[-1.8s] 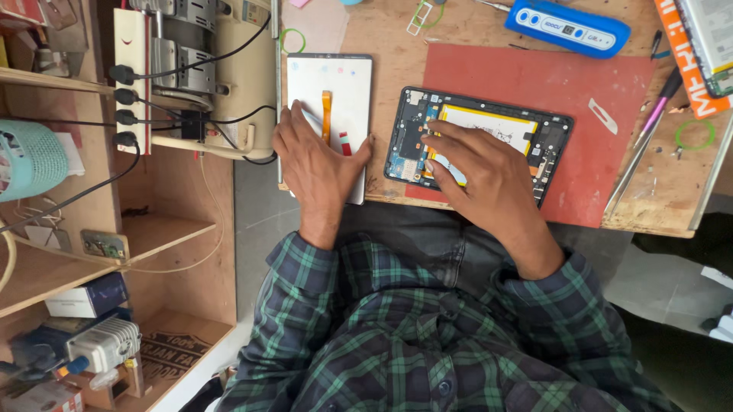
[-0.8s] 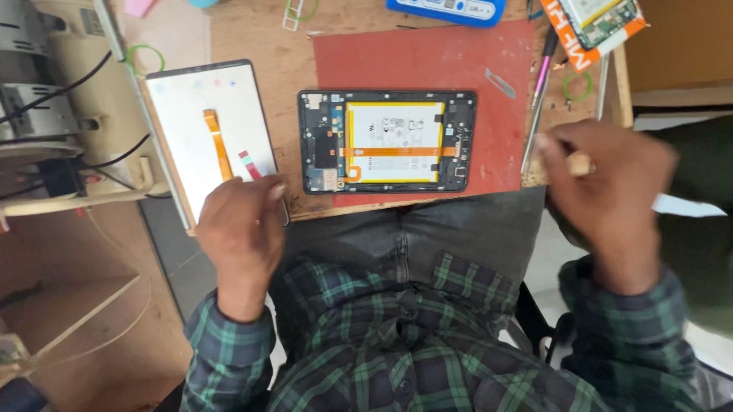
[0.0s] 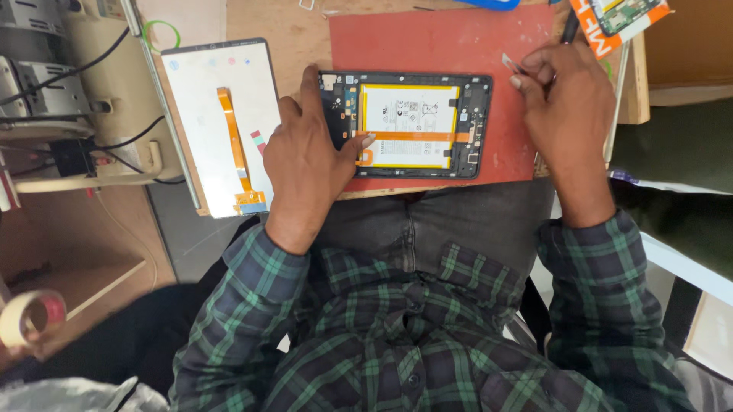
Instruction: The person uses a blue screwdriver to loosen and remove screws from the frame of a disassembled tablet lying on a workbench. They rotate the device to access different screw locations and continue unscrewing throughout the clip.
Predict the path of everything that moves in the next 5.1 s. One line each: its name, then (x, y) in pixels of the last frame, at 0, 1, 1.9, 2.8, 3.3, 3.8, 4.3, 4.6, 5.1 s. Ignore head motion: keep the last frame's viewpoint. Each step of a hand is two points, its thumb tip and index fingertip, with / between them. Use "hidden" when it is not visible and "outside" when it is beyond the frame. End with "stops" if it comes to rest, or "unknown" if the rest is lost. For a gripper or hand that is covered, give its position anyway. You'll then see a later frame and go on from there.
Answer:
blue electric screwdriver: (490, 3) (490, 3) (490, 3) (490, 3) (490, 3) (490, 3) outside (491, 35) (454, 188)
roll of masking tape: (32, 318) (32, 318) (32, 318) (228, 43) (229, 65) stops
small scalpel blade: (510, 64) (526, 73) (510, 79) stops
opened black tablet with exposed battery: (401, 125) (416, 114) (410, 119) stops
left hand: (370, 142)/(307, 67) (329, 124)/(311, 68) (317, 200)/(299, 208) (339, 220)/(316, 219) (334, 217)/(332, 208) (333, 204)/(328, 198) (332, 203)/(327, 194) (326, 200)/(322, 194) (346, 196)/(307, 134)
right hand: (521, 87)/(533, 79) (542, 99)/(541, 86) (337, 131)/(332, 109) (287, 79)/(273, 72) (331, 162)/(332, 136) (499, 158)/(504, 162) outside (473, 57)/(510, 6) (443, 187)/(442, 159)

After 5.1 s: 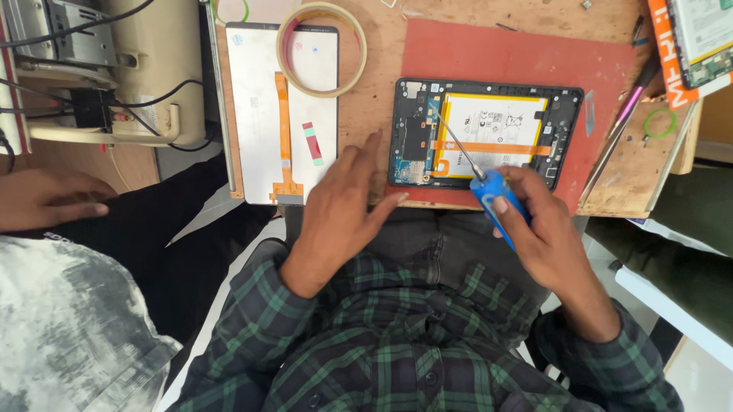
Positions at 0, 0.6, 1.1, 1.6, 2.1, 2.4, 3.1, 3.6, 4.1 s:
blue electric screwdriver: (502, 204) (480, 170) (479, 167) (474, 171) (473, 170) (472, 171) (471, 179) (466, 191) (449, 211)
right hand: (495, 202)/(495, 173) (463, 167)/(470, 134) (461, 163)/(469, 132) (455, 168)/(461, 133) (456, 167)/(466, 133) (455, 170)/(463, 135) (454, 179)/(462, 143) (451, 191)/(460, 161) (434, 204)/(442, 180)

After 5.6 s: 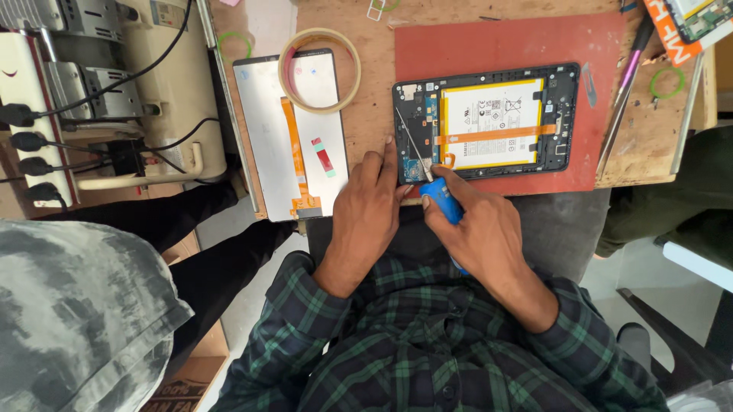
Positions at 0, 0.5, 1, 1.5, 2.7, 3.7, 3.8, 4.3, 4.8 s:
blue electric screwdriver: (444, 204) (440, 204) (437, 210) (436, 217) (444, 240) (455, 249) (456, 252) (455, 249) (470, 245)
left hand: (410, 188)/(388, 136) (412, 186)/(389, 137) (411, 188)/(389, 138) (409, 187)/(389, 137) (401, 189)/(390, 146) (398, 188)/(391, 145) (401, 188)/(390, 145) (400, 189)/(389, 144) (395, 191)/(390, 144)
right hand: (428, 200)/(438, 166) (423, 204)/(436, 168) (422, 207)/(435, 174) (422, 215)/(437, 180) (431, 240)/(439, 208) (440, 253)/(449, 218) (441, 254)/(448, 219) (440, 253)/(445, 217) (456, 255)/(454, 215)

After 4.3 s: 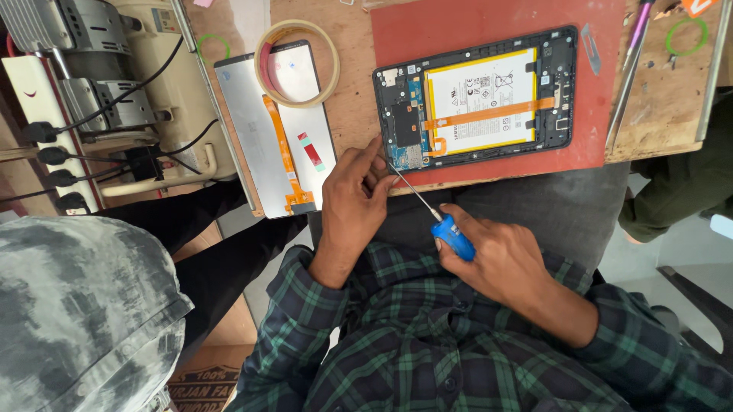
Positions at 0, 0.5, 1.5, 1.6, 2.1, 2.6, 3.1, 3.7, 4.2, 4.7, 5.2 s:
blue electric screwdriver: (456, 239) (471, 234) (482, 225) (478, 228) (463, 239) (472, 239) (464, 236) (459, 237) (463, 239) (462, 238) (472, 241)
right hand: (441, 244)/(444, 206) (456, 246)/(453, 204) (467, 240)/(458, 194) (464, 244)/(453, 199) (446, 246)/(444, 208) (458, 249)/(452, 207) (448, 244)/(445, 204) (443, 244)/(442, 207) (448, 247)/(445, 208) (447, 248)/(444, 208) (452, 249)/(450, 208)

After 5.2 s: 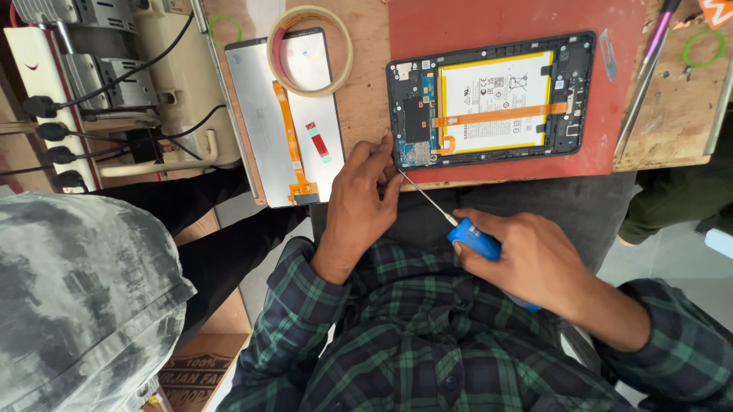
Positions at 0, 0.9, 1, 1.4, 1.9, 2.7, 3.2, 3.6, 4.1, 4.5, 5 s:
blue electric screwdriver: (479, 241) (519, 181) (520, 176) (521, 173) (503, 151) (502, 155) (500, 155) (506, 153) stops
left hand: (402, 180)/(391, 134) (403, 182)/(389, 132) (402, 183)/(388, 134) (396, 176)/(390, 145) (371, 175)/(376, 169) (395, 187)/(386, 131) (394, 185)/(386, 129) (394, 186)/(384, 130) (401, 182)/(385, 130) stops
right hand: (458, 249)/(458, 207) (516, 203)/(496, 160) (517, 198)/(498, 156) (516, 195)/(494, 152) (495, 169)/(480, 123) (495, 173)/(478, 131) (493, 175)/(474, 134) (499, 171)/(476, 131) stops

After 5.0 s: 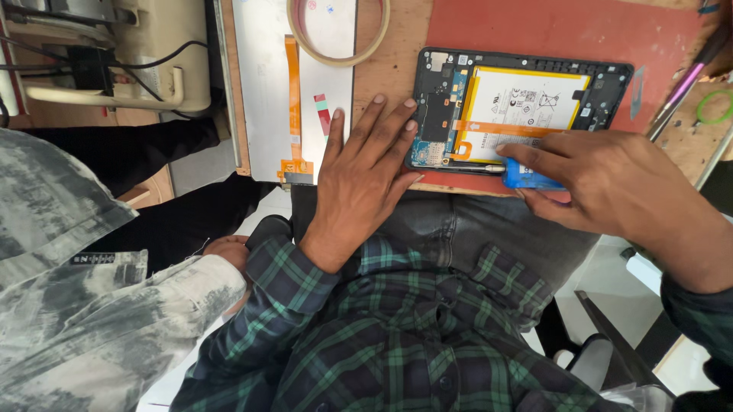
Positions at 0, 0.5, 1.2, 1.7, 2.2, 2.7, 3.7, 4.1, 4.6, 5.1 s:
blue electric screwdriver: (534, 175) (534, 174) (530, 176) (526, 176) (525, 177) (530, 178) (547, 180) (554, 182) (561, 183) (573, 185)
right hand: (523, 189)/(505, 141) (525, 187)/(505, 139) (520, 189)/(501, 138) (516, 191)/(498, 141) (516, 191)/(498, 143) (521, 192)/(504, 144) (544, 197)/(529, 147) (552, 201)/(541, 151) (561, 201)/(543, 150) (571, 201)/(549, 151)

